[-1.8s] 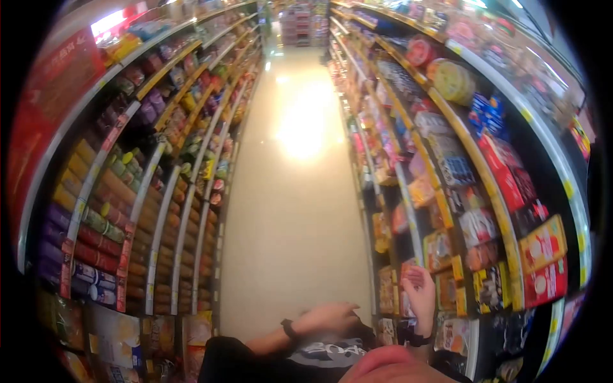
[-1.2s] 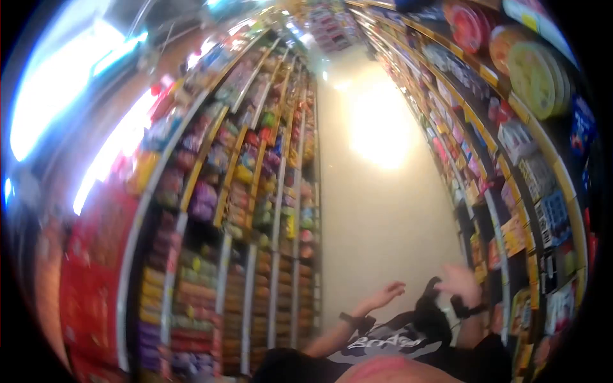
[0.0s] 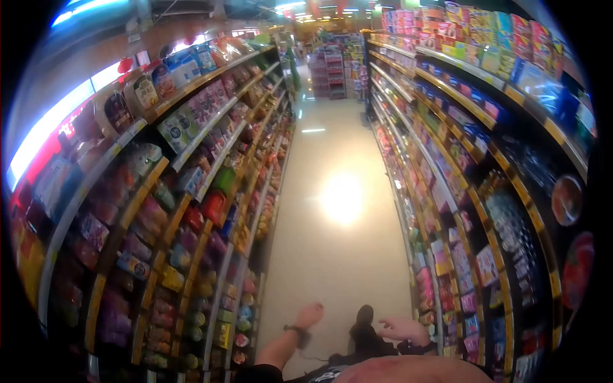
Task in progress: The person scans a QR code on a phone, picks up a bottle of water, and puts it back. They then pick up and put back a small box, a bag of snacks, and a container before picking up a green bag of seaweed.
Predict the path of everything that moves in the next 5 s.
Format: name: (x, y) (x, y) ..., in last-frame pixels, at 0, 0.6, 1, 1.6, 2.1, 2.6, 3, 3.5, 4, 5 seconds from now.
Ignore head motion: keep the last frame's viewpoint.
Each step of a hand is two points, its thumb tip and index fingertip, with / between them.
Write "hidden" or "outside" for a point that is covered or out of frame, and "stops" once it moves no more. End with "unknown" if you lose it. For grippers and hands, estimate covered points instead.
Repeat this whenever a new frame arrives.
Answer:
left hand: (318, 310)/(317, 308) (324, 274)/(324, 275) (336, 162)/(339, 170) (318, 146)/(319, 154) (312, 120)/(313, 124) (306, 99)/(310, 104) (304, 97)/(307, 100) (295, 91)/(296, 93) (278, 74)/(278, 74) (271, 64)/(266, 63)
right hand: (377, 333)/(381, 322) (368, 199)/(366, 198) (325, 149)/(326, 148) (312, 147)/(312, 146) (311, 115)/(314, 115) (311, 105)/(313, 104) (308, 100)/(310, 100) (316, 85)/(318, 85) (298, 71)/(300, 71) (268, 63)/(269, 63)

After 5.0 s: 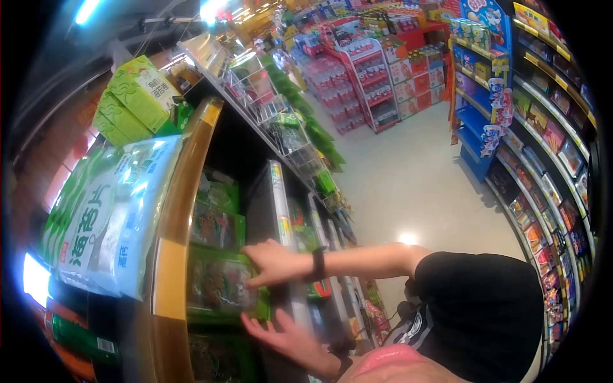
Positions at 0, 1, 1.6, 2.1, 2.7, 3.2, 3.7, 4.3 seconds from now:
green bag of seaweed: (226, 284) (471, 173) (478, 140) (420, 104) (368, 102) (374, 69) (363, 76) (327, 69)
left hand: (276, 314)/(245, 314) (472, 197)/(462, 188) (481, 168)/(469, 163) (424, 125)/(414, 122) (374, 112)/(366, 112) (367, 77)/(362, 74) (359, 82)/(358, 83) (327, 77)/(326, 78)
right hand: (249, 284)/(243, 254) (488, 192)/(482, 195) (495, 158)/(486, 149) (435, 125)/(430, 122) (389, 116)/(383, 116) (379, 79)/(375, 78) (371, 79)/(369, 80) (336, 70)/(336, 71)

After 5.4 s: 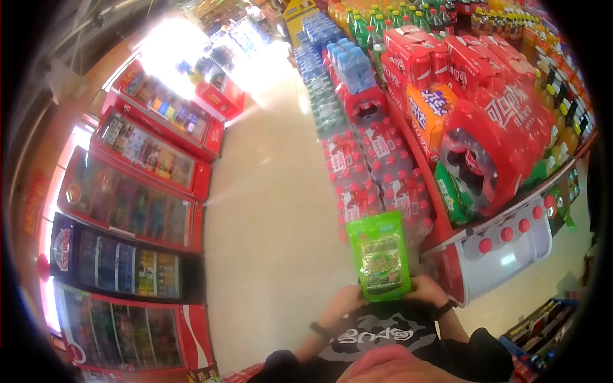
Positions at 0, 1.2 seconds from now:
green bag of seaweed: (380, 257) (350, 187)
left hand: (366, 302)/(364, 292) (326, 224)/(329, 219)
right hand: (402, 297)/(404, 286) (363, 228)/(374, 223)

